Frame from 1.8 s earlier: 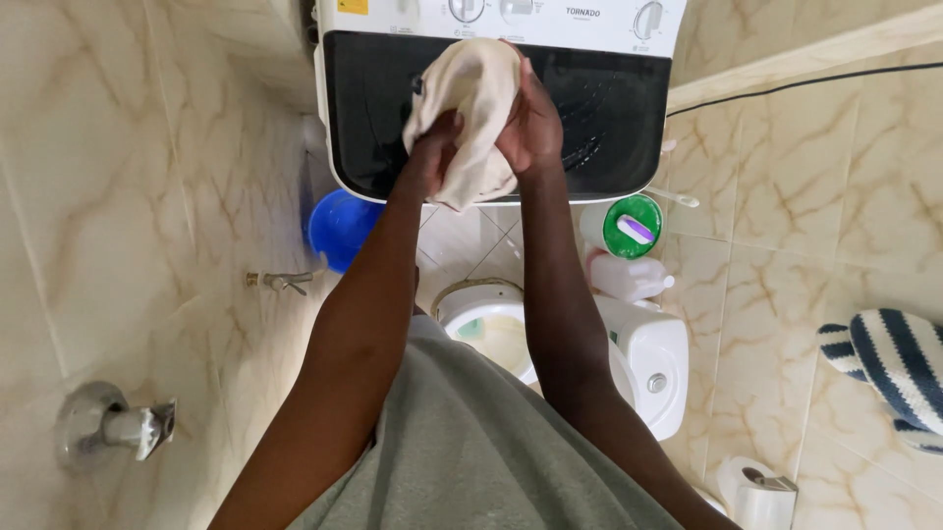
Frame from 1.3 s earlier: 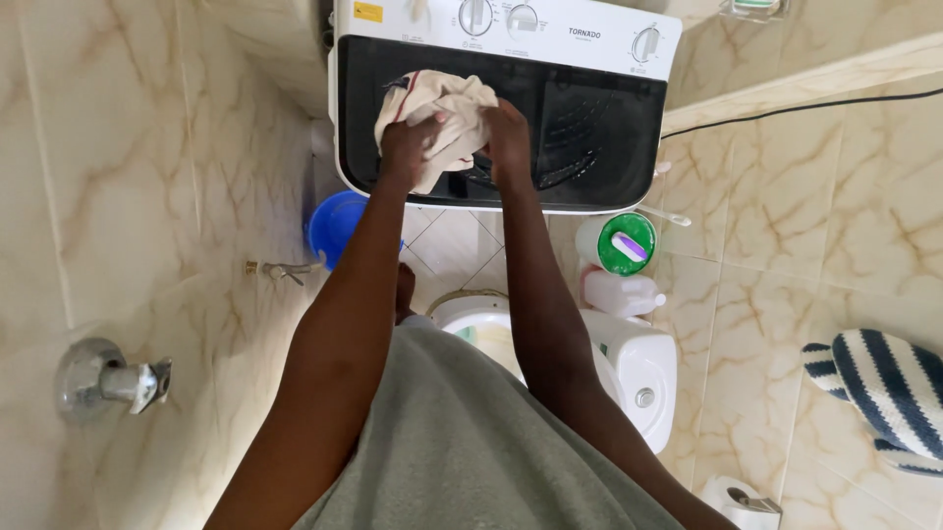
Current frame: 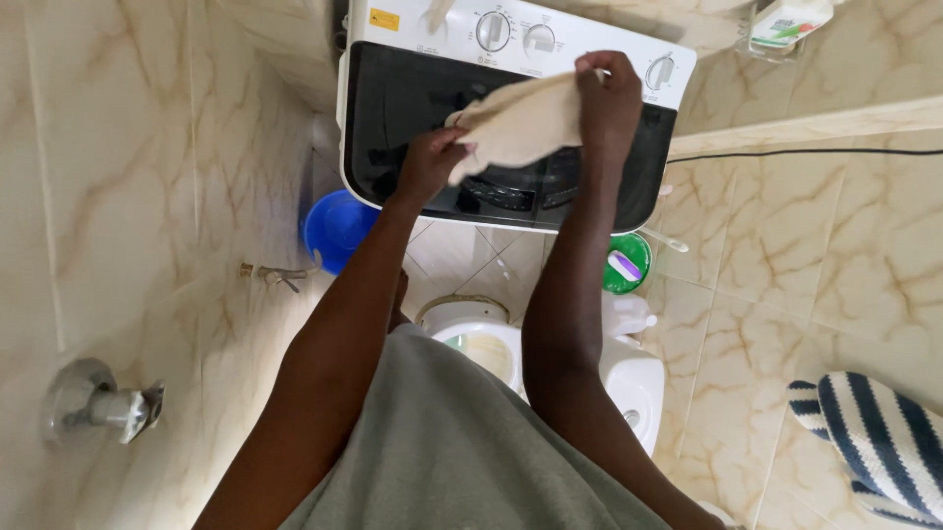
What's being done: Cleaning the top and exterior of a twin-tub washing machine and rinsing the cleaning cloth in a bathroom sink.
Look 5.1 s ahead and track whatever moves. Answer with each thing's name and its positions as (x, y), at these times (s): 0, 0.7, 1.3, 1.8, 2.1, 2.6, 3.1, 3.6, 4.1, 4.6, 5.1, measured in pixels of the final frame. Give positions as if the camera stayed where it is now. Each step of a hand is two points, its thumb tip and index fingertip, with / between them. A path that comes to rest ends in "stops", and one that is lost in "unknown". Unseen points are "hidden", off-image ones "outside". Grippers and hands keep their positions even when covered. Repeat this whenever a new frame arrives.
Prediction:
cream cloth with red stripes: (519, 124) (455, 134) (366, 117) (462, 129) (543, 144) (593, 132) (587, 148) (612, 165) (604, 173) (614, 180) (607, 181)
left hand: (471, 143)/(472, 136) (348, 164)/(341, 160) (307, 189)/(338, 187) (392, 180)/(353, 146) (421, 190)/(419, 140) (488, 180)/(502, 126) (491, 165)/(509, 122) (491, 169)/(513, 115) (497, 175)/(513, 115) (513, 165)/(522, 111) (558, 172)/(581, 118)
right hand: (583, 65)/(583, 64) (418, 121)/(458, 93) (321, 149)/(316, 116) (444, 121)/(463, 83) (535, 115)/(572, 105) (586, 111)/(626, 98) (545, 164)/(575, 139) (577, 178)/(608, 166) (569, 180)/(582, 173) (563, 170)/(600, 162) (604, 145)/(611, 146)

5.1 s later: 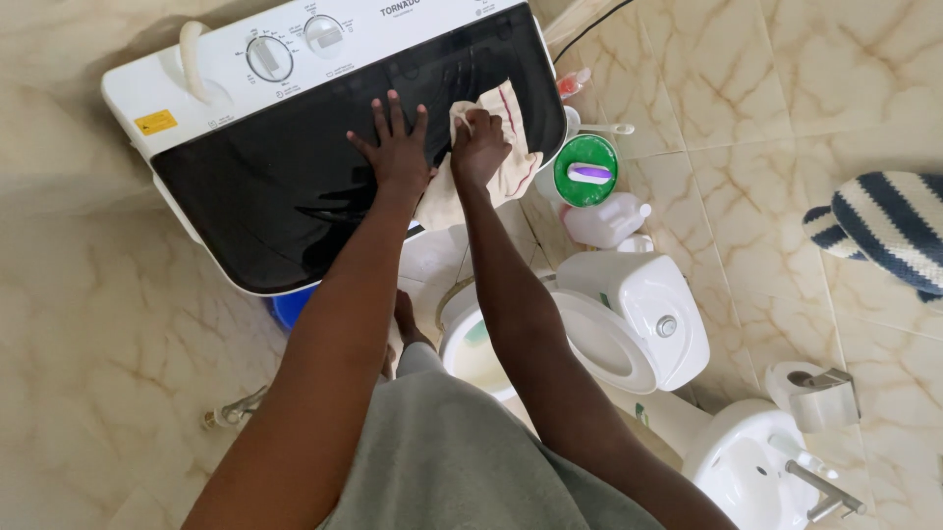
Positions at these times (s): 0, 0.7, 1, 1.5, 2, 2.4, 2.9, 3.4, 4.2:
cream cloth with red stripes: (486, 152) (483, 125) (481, 125) (478, 124) (477, 125) (479, 124) (483, 134) (479, 144) (476, 164)
left hand: (434, 172)/(420, 107) (436, 152)/(442, 75) (438, 150)/(443, 73) (437, 151)/(443, 74) (437, 156)/(443, 79) (434, 152)/(440, 76) (435, 153)/(441, 75) (433, 150)/(438, 74) (407, 189)/(390, 127)
right hand: (460, 118)/(467, 115) (470, 61)/(477, 64) (463, 56)/(476, 63) (468, 57)/(475, 58) (467, 54)/(472, 55) (467, 57)/(472, 61) (466, 84)/(470, 86) (458, 100)/(466, 103) (434, 145)/(442, 143)

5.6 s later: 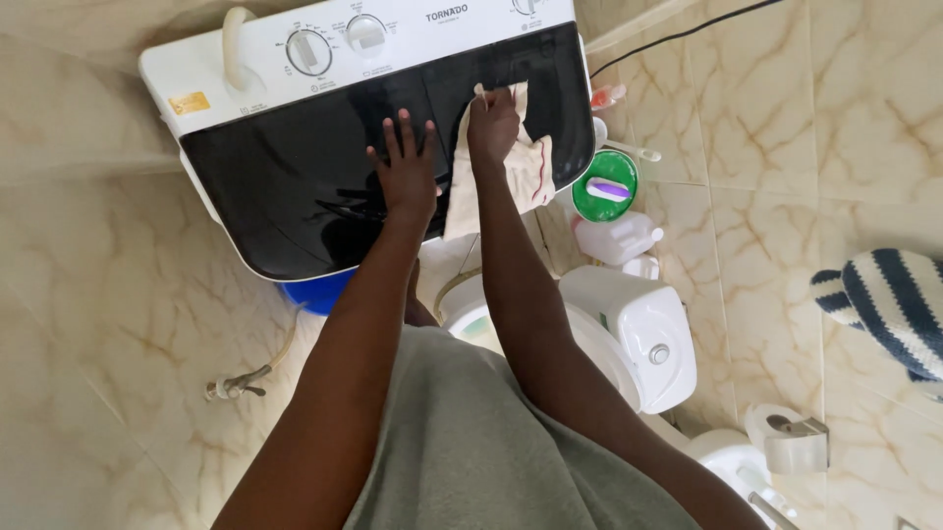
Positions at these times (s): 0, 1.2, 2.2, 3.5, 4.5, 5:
cream cloth with red stripes: (504, 162) (485, 168) (505, 168) (403, 228) (522, 193) (519, 200)
left hand: (439, 188)/(430, 122) (426, 188)/(426, 120) (364, 205)/(332, 156) (330, 255)/(305, 212) (434, 235)/(409, 187) (443, 230)/(432, 182)
right hand: (482, 94)/(487, 100) (469, 100)/(475, 105) (485, 186)/(481, 155) (347, 221)/(352, 204) (489, 189)/(485, 183) (484, 193)/(485, 188)

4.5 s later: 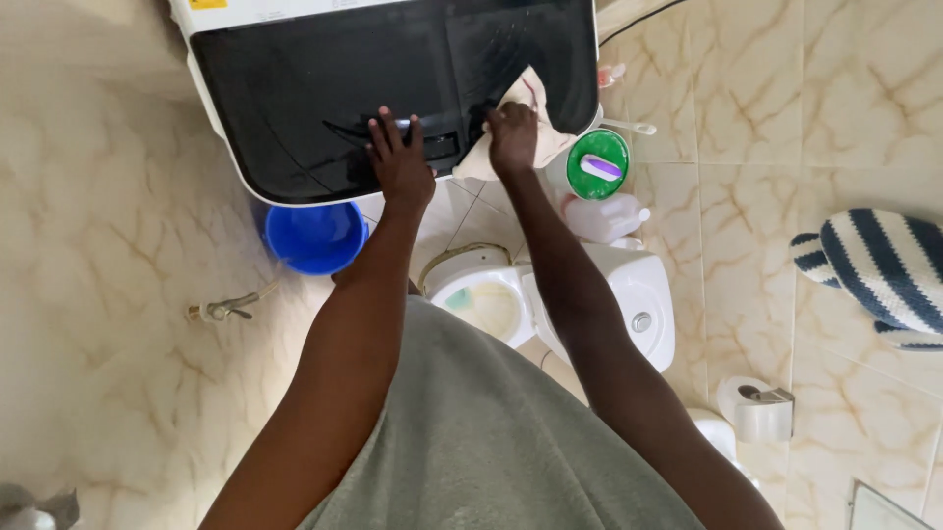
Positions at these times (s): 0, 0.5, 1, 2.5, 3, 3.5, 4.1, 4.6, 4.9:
cream cloth with red stripes: (523, 130) (519, 138) (554, 207) (849, 514) (748, 470) (717, 449) (702, 458) stops
left hand: (432, 169)/(412, 114) (442, 165)/(434, 112) (574, 188)/(562, 181) outside/(850, 511) (772, 463)/(764, 449) (751, 436)/(738, 429) (730, 443)/(724, 443) (740, 440)/(724, 435) (740, 441)/(723, 434)
right hand: (491, 123)/(487, 117) (485, 127)/(487, 124) (603, 208)/(613, 181) outside/(879, 524) (824, 485)/(825, 481) (832, 483)/(822, 487) (820, 492)/(816, 482) (822, 493)/(818, 480) (813, 489)/(815, 478)

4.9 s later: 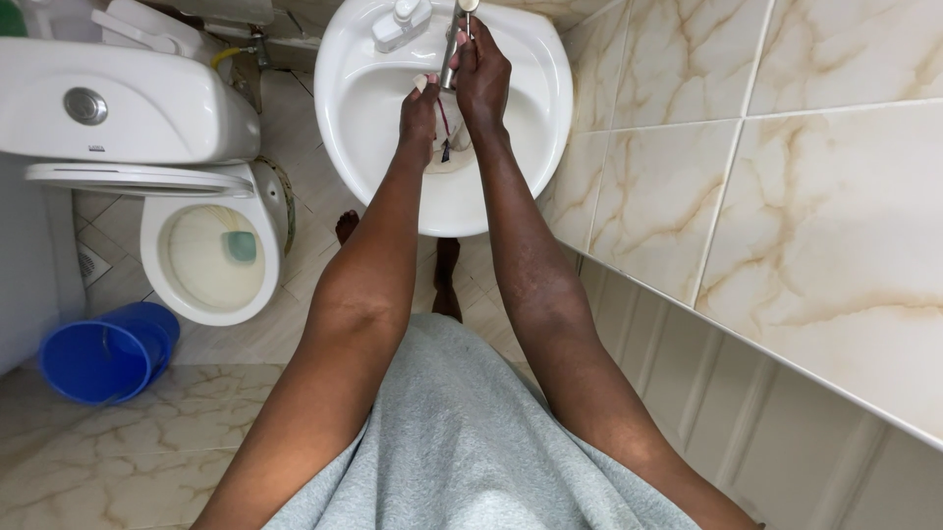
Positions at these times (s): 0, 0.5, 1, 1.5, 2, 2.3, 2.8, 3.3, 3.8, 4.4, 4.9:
cream cloth with red stripes: (446, 127) (446, 128) (438, 130) (434, 135) (420, 140) (420, 154) (419, 110) (429, 128) (429, 124) (423, 116) (436, 121)
left hand: (433, 76)/(441, 84) (432, 73)/(443, 82) (425, 86)/(432, 86) (411, 74)/(417, 71) (418, 72)/(428, 99) (421, 112)/(434, 121) (395, 104)/(398, 103) (419, 167)/(401, 123) (414, 126)/(382, 63) (397, 87)/(380, 80) (413, 114)/(437, 118)
right hand: (464, 33)/(464, 12) (466, 32)/(462, 12) (449, 126)/(461, 104) (452, 132)/(453, 128) (435, 104)/(427, 120) (432, 103)/(436, 91) (414, 119)/(416, 118) (454, 94)/(452, 90) (436, 89)/(434, 77) (453, 98)/(448, 96) (406, 112)/(419, 123)

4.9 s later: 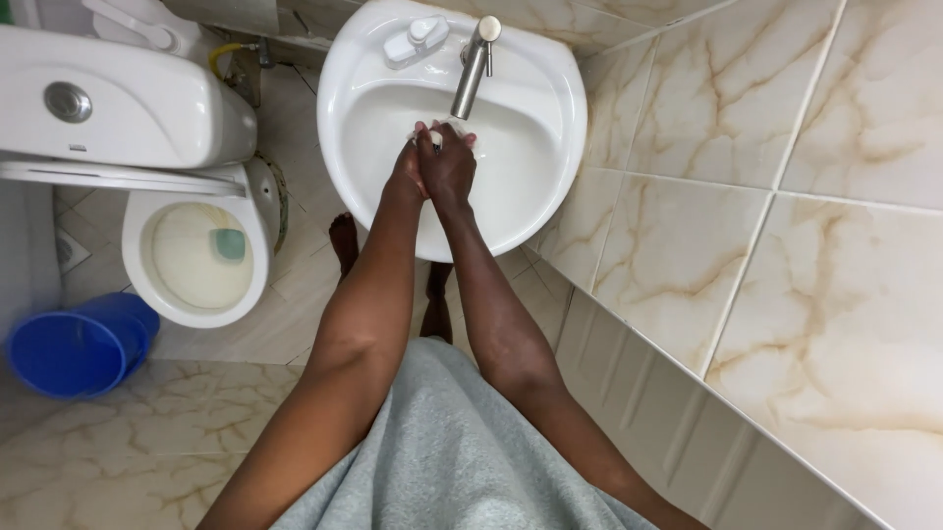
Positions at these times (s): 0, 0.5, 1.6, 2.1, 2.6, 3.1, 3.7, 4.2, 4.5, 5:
cream cloth with red stripes: (446, 135) (436, 142) (435, 156) (438, 145) (458, 126) (454, 120) (439, 115) (435, 140) (439, 134) (403, 116)
left hand: (423, 126)/(447, 131) (466, 157)/(461, 142) (413, 122)/(423, 136) (437, 125)/(444, 129) (442, 100)/(454, 103) (449, 92)/(459, 100) (417, 119)/(429, 135) (425, 109)/(443, 119) (408, 109)/(436, 118) (416, 111)/(421, 107)
right hand: (418, 127)/(430, 138) (441, 135)/(458, 113) (437, 86)/(457, 78) (449, 111)/(455, 115) (468, 86)/(489, 59) (491, 66)/(497, 46) (420, 122)/(450, 88) (445, 160)/(452, 144) (467, 120)/(474, 110) (443, 122)/(442, 111)

